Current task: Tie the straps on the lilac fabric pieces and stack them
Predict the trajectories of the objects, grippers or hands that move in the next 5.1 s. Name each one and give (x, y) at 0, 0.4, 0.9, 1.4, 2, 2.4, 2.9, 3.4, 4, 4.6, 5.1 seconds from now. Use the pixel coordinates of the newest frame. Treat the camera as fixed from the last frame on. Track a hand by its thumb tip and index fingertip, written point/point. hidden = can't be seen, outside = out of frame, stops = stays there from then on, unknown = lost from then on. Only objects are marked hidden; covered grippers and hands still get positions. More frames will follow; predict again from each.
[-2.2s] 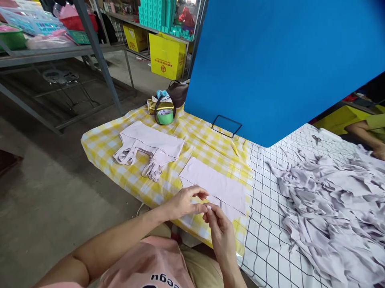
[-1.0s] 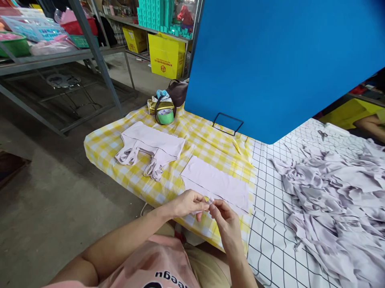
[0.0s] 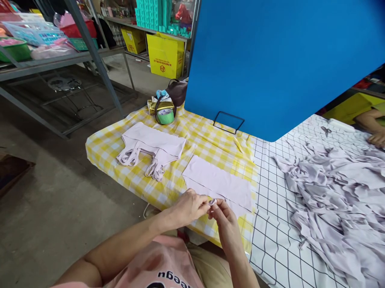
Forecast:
left hand: (208, 205)/(205, 212) (204, 204)/(206, 209) (203, 199)/(205, 206) (212, 207)/(207, 216) (213, 206)/(208, 217) (212, 207)/(205, 219) (213, 207)/(208, 216) (211, 207)/(205, 219) (207, 206)/(204, 217) stops
right hand: (215, 203)/(212, 206) (211, 205)/(211, 206) (209, 211)/(211, 208) (222, 203)/(214, 200) (215, 204)/(218, 207) (212, 206)/(210, 204) (211, 206)/(210, 203) (212, 206)/(211, 205) (215, 207)/(213, 213) (217, 203)/(214, 211) (216, 203)/(214, 212)

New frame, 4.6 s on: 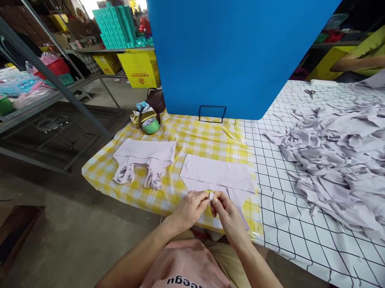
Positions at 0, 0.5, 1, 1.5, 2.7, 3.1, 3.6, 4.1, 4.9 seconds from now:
left hand: (208, 199)/(208, 209) (207, 201)/(210, 208) (207, 199)/(209, 208) (207, 203)/(207, 213) (204, 199)/(205, 206) (202, 200)/(205, 207) (202, 199)/(205, 206) (200, 199)/(203, 206) (197, 202)/(200, 208)
right hand: (213, 195)/(213, 203) (213, 196)/(215, 204) (214, 198)/(212, 200) (210, 202)/(212, 205) (210, 205)/(211, 206) (213, 206)/(209, 207) (213, 207)/(206, 204) (209, 205)/(203, 201) (204, 203)/(202, 209)

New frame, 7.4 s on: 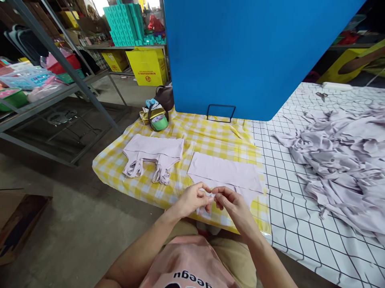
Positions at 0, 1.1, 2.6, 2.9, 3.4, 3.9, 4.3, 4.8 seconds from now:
right hand: (215, 192)/(212, 194) (215, 194)/(213, 194) (215, 193)/(217, 203) (213, 194)/(213, 197) (214, 194)/(217, 201) (218, 193)/(219, 196) (222, 191)/(222, 195) (215, 194)/(216, 197)

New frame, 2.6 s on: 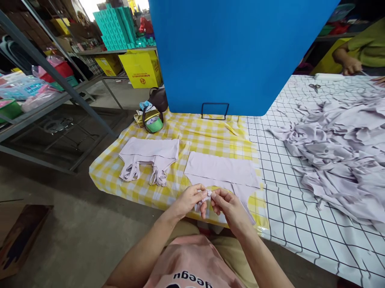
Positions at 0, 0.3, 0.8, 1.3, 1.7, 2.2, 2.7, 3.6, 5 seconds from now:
lilac fabric top with straps: (221, 174) (221, 174) (221, 174) (220, 173) (221, 174) (220, 173) (220, 172) (221, 173) (229, 171)
left hand: (211, 191)/(208, 198) (211, 191)/(207, 197) (211, 193)/(208, 196) (210, 191)/(211, 196) (211, 202)/(214, 196) (211, 189)/(210, 199) (208, 192)/(211, 197) (209, 194)/(210, 201) (219, 155)/(216, 155)
right hand: (210, 192)/(213, 201) (208, 193)/(209, 196) (209, 192)/(213, 199) (213, 191)/(214, 195) (217, 190)/(218, 193) (211, 192)/(212, 195) (214, 194)/(211, 195) (209, 192)/(210, 195) (221, 157)/(219, 163)

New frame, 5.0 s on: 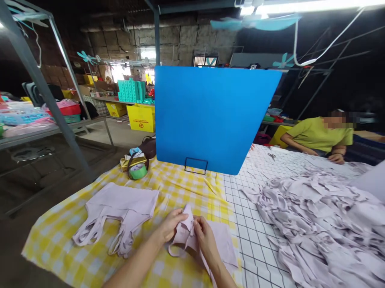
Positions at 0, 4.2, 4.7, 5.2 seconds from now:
lilac fabric top with straps: (202, 238) (122, 196) stops
lilac fabric top with straps: hidden (326, 225) outside outside
right hand: (195, 219)/(193, 225) (336, 210)/(336, 222) (271, 252)/(285, 272) (255, 243)/(257, 255)

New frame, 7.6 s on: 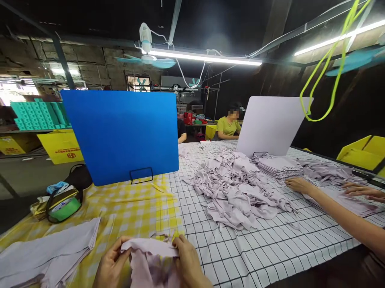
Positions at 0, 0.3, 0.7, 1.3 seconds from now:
lilac fabric top with straps: (152, 262) (152, 239) (142, 229) (150, 261)
left hand: (135, 245)/(134, 244) (113, 231)/(116, 236) (85, 226)/(91, 235) (121, 242)/(124, 241)
right hand: (182, 257)/(171, 248) (193, 235)/(187, 232) (190, 208)/(185, 208) (184, 225)/(181, 224)

